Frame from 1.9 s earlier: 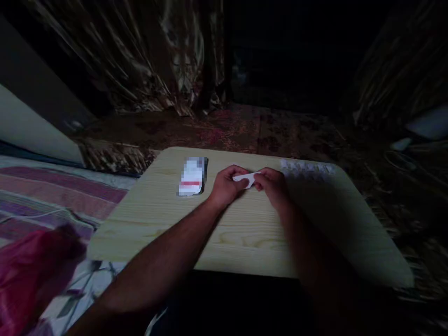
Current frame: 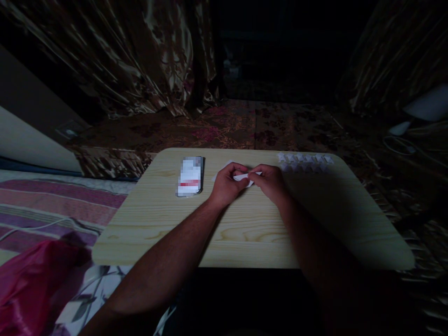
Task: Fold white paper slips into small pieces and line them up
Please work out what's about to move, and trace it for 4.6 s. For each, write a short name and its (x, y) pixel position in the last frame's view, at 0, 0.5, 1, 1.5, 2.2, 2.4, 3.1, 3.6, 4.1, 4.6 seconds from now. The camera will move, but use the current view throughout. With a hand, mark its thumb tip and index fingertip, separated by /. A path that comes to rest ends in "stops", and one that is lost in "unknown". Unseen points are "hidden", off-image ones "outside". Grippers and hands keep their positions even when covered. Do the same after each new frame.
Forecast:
white paper slip: (243, 178) (245, 175) (246, 172) (243, 167) (247, 166) (248, 168) (247, 169) stops
left hand: (251, 181)/(246, 172) (249, 178)/(245, 173) (242, 171)/(241, 171) stops
right hand: (249, 175)/(249, 175) (254, 168)/(252, 173) (255, 166)/(258, 165) (251, 171)/(252, 168) (250, 172)/(252, 164) (250, 174)/(250, 170) (250, 173)/(247, 165) (249, 173)/(248, 166) (249, 173)/(247, 168) (249, 173)/(246, 173)

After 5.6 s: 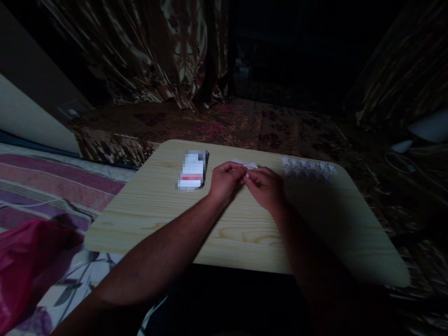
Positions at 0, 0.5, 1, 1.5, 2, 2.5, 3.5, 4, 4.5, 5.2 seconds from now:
right hand: (248, 179)/(244, 173) (256, 174)/(257, 172) (254, 174)/(252, 171) (254, 175)/(250, 173) (255, 176)/(252, 176) (253, 176)/(251, 176) (251, 173)/(256, 170) (254, 171)/(253, 171) stops

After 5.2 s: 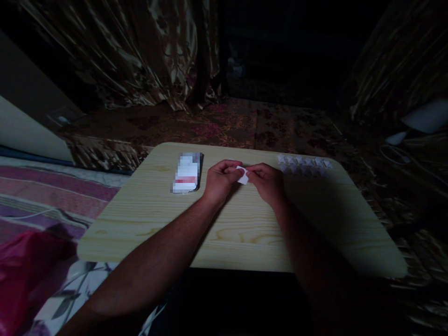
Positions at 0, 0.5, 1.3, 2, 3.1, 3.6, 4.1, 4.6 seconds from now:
left hand: (245, 172)/(241, 164) (244, 171)/(240, 164) (243, 170)/(240, 165) (246, 171)/(242, 166) (243, 170)/(240, 172) stops

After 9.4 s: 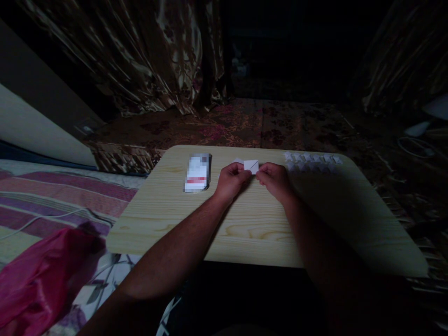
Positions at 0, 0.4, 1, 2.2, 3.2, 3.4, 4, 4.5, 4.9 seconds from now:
left hand: (252, 172)/(247, 173) (245, 165)/(244, 162) (249, 169)/(250, 167) (249, 171)/(251, 164) (252, 173)/(252, 163) (250, 170)/(251, 162) (246, 167)/(249, 163) (255, 172)/(251, 161) (256, 175)/(252, 162)
right hand: (258, 174)/(259, 176) (256, 178)/(257, 178) (254, 175)/(257, 177) (253, 176)/(252, 168) stops

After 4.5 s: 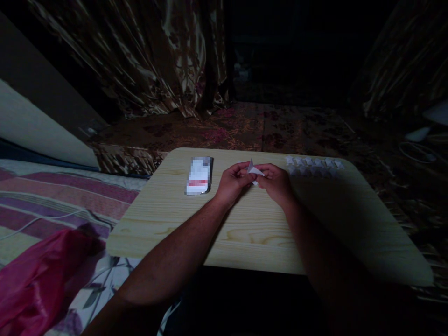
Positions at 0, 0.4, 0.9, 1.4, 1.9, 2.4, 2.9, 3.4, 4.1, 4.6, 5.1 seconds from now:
white paper slip: (254, 172) (253, 172) (256, 172) (256, 177) (256, 178) (257, 181) (256, 178) (256, 178) (254, 178) (254, 178) (252, 182)
left hand: (257, 176)/(253, 165) (258, 179)/(254, 166) (257, 182)/(256, 168) (254, 181)/(258, 178) (253, 181)/(252, 176) (253, 179)/(252, 173) (253, 177)/(251, 171) (254, 177)/(251, 172) (258, 183)/(254, 174) stops
right hand: (255, 176)/(255, 170) (257, 173)/(255, 170) (263, 167)/(260, 170) (259, 176)/(257, 171) (261, 177)/(256, 172) (264, 178)/(259, 176) (260, 179)/(257, 167) (259, 179)/(257, 168) (259, 177)/(259, 174) (260, 177)/(260, 176) (260, 178)/(259, 178)

